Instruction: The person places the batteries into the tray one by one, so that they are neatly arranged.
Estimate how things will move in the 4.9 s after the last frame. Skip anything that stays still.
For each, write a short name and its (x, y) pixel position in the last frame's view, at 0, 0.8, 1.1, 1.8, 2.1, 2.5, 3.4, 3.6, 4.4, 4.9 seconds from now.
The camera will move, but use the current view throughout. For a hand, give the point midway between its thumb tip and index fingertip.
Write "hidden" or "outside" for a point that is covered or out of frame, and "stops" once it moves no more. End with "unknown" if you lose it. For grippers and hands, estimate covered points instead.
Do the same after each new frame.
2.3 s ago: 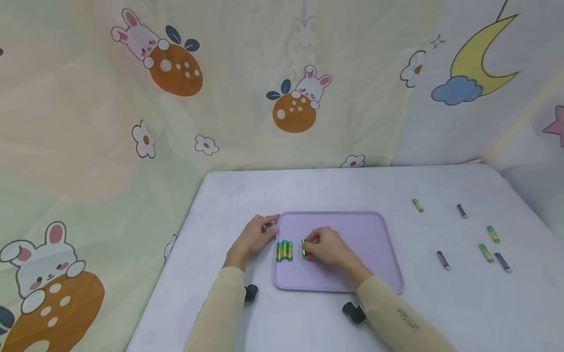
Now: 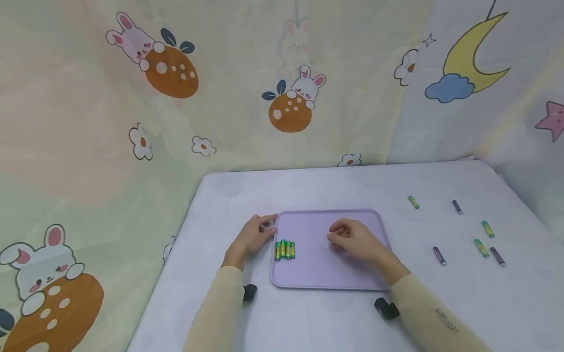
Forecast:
green and yellow battery: (413, 201) (413, 201) (413, 201) (413, 201) (415, 202) (415, 204) (404, 207) (394, 207) (341, 219) (316, 231)
right hand: (332, 236) (379, 208) (397, 201) (424, 197) (426, 197) (423, 200) (407, 203) (397, 204) (343, 217) (319, 231)

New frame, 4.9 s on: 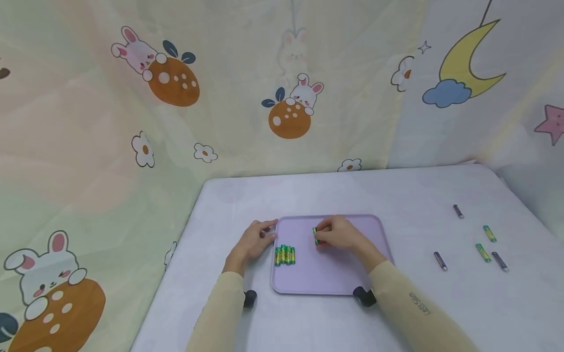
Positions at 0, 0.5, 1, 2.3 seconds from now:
green and yellow battery: (316, 236) (301, 254) (296, 254) (296, 253)
right hand: (319, 236) (303, 254) (299, 255) (331, 245)

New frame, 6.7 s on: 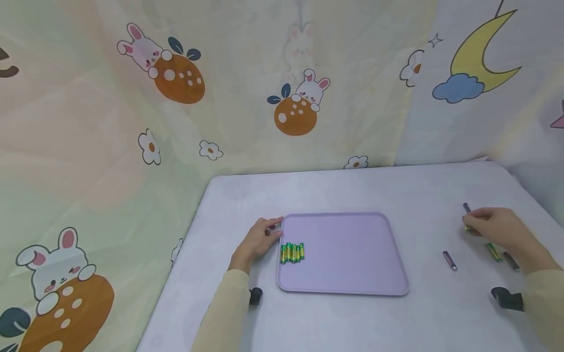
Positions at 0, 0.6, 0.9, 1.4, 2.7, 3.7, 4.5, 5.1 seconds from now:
green and yellow battery: (468, 227) (400, 222) (370, 230) (338, 243) (306, 252) stops
right hand: (476, 220) (402, 219) (371, 228) (341, 242) (308, 250) (339, 251) (381, 242) (418, 239)

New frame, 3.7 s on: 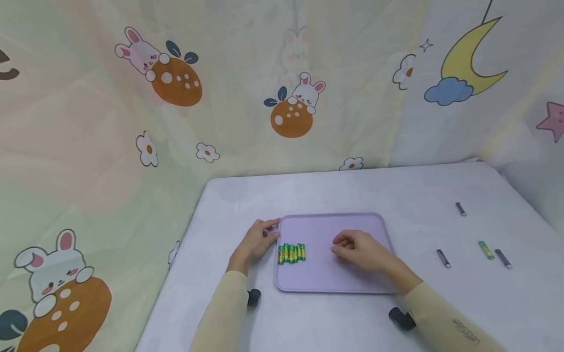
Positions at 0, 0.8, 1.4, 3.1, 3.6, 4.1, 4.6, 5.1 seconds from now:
green and yellow battery: (486, 249) (486, 249) (486, 249) hidden hidden hidden (422, 229) (383, 223)
right hand: (335, 250) (376, 240) (413, 237) unknown

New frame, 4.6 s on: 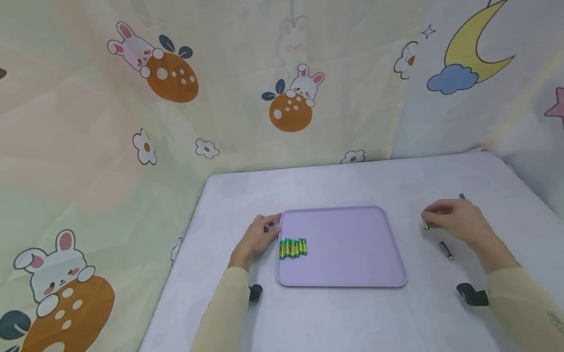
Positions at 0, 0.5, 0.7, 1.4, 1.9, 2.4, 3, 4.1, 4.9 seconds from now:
green and yellow battery: (425, 223) (385, 218) (367, 219) (321, 237) (311, 245) stops
right hand: (428, 216) (386, 211) (369, 214) (323, 230) (312, 240) (319, 240) (354, 235) (435, 235) (449, 249)

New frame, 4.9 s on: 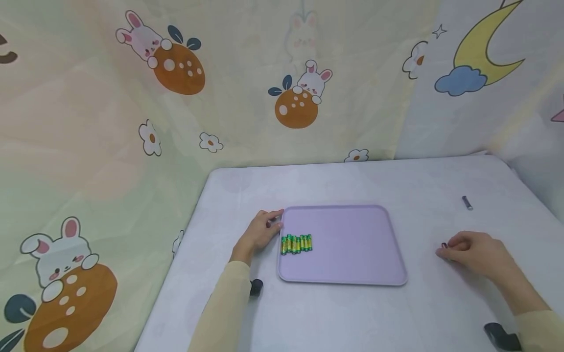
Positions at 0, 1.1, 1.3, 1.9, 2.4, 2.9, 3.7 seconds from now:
dark purple battery: (447, 249) (388, 229) (373, 227) (338, 232) (320, 240) (314, 243) (314, 243)
right hand: (452, 251) (390, 230) (375, 227) (341, 233) (322, 241) (319, 242) (346, 236)

